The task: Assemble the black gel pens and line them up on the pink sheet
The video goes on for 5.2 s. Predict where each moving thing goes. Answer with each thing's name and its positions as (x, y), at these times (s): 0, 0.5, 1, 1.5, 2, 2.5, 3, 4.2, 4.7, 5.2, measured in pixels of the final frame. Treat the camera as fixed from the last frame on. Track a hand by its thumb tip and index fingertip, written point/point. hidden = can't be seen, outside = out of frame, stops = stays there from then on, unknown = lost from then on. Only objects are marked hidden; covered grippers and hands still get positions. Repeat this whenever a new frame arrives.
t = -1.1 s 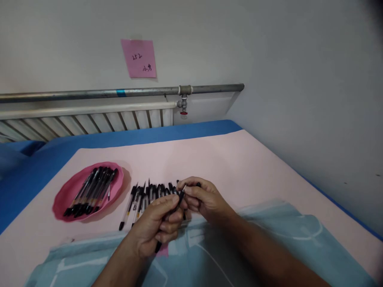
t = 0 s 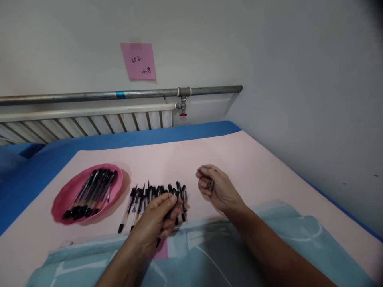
black gel pen with clear barrel: (168, 218) (171, 217) (172, 215) (177, 214) (193, 197) (188, 200) stops
thin black ink refill: (190, 185) (194, 182) (180, 209) (180, 215) (195, 197) (194, 199) stops
black and clear pen cap: (210, 184) (213, 180) (192, 187) (187, 191) (196, 179) (192, 181) (197, 186) (190, 189) stops
left hand: (179, 196)/(182, 203) (183, 201)/(185, 209) (177, 194)/(177, 189) (176, 194)/(177, 185) (160, 186)/(165, 185) (163, 187)/(168, 188) (165, 191)/(170, 192) (173, 198)/(176, 199) (172, 199)/(175, 200) (173, 200)/(177, 201)
right hand: (199, 170)/(201, 172) (208, 166)/(209, 168) (180, 188)/(182, 192) (179, 190)/(181, 191) (191, 182)/(192, 183) (190, 182)/(188, 184) (197, 187)/(194, 192) (201, 192)/(192, 182) (197, 190)/(193, 187) (200, 205)/(193, 203)

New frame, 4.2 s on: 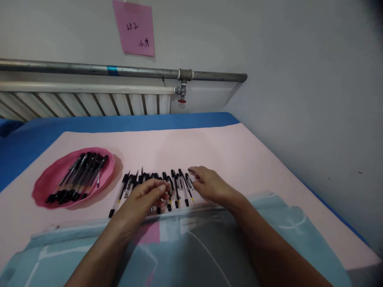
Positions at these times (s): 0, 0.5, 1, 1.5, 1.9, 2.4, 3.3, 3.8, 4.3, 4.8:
right hand: (196, 181)/(188, 170) (193, 179)/(188, 176) (194, 193)/(188, 191) (195, 192)/(189, 193) (194, 192)/(191, 195) (198, 190)/(197, 192) (193, 195)/(189, 198) (202, 195)/(199, 195) (191, 180)/(187, 178) (195, 182)/(189, 178)

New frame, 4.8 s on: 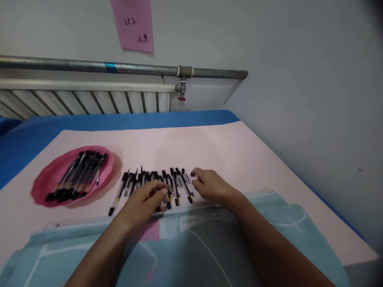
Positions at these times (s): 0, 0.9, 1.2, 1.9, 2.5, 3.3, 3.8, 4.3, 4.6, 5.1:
right hand: (195, 180)/(189, 176) (195, 189)/(186, 183) (197, 189)/(193, 187) (194, 198)/(197, 199) (194, 181)/(189, 181) (196, 189)/(193, 192) (194, 191)/(190, 193) (195, 172)/(192, 175) (193, 172)/(191, 177) (192, 173)/(192, 180)

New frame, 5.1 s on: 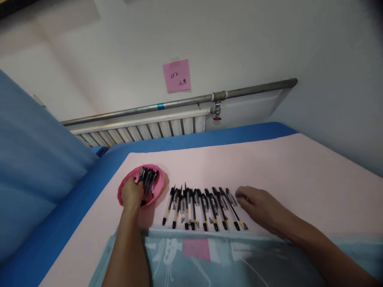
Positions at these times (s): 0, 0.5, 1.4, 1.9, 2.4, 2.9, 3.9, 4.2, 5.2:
black gel pen with clear barrel: (141, 177) (172, 181) (280, 196) (262, 195) (266, 197) (264, 196) (265, 198) (265, 198) (263, 205)
black and clear pen cap: hidden hidden (278, 190) (280, 189) (283, 189) (280, 188) (282, 190) (282, 190) (285, 187)
right hand: (241, 196)/(240, 204) (241, 186)/(234, 188) (280, 178)/(279, 189) (265, 187)/(268, 192) (268, 186)/(270, 188) (267, 187)/(262, 188) (267, 189)/(267, 190) (268, 187)/(268, 189) (313, 167)/(318, 171)

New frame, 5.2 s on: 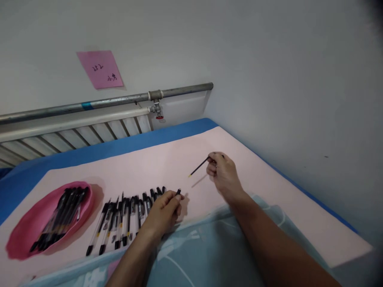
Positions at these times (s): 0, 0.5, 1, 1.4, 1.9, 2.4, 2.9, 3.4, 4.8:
thin black ink refill: (199, 167) (188, 195) (184, 200) (183, 199) (175, 203) stops
black and clear pen cap: (193, 176) (196, 173) (184, 182) (185, 192) (180, 194) (183, 200) (186, 207) (178, 201) (176, 196)
left hand: (182, 194)/(184, 199) (178, 189)/(181, 187) (170, 187)/(167, 180) (150, 182)/(150, 179) (149, 183)/(151, 181) (154, 186)/(156, 185) (153, 188)/(156, 186) (144, 187)/(146, 184) (154, 190)/(161, 184)
right hand: (209, 155)/(212, 158) (189, 175)/(188, 179) (179, 184)/(178, 185) (182, 193)/(181, 196) (176, 196)/(176, 198) (180, 204)/(181, 209) (184, 216)/(185, 216) (184, 204)/(177, 196) (181, 204)/(178, 204)

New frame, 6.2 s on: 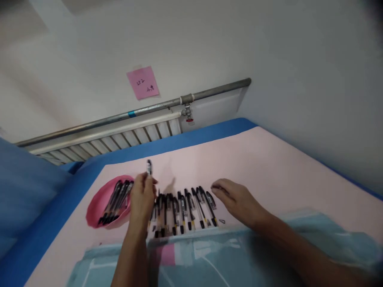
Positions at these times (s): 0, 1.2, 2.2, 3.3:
black gel pen with clear barrel: (149, 174) (213, 198) stops
left hand: (151, 178)/(153, 179) (218, 195)/(217, 203) (218, 195)/(215, 205) (215, 194)/(213, 205)

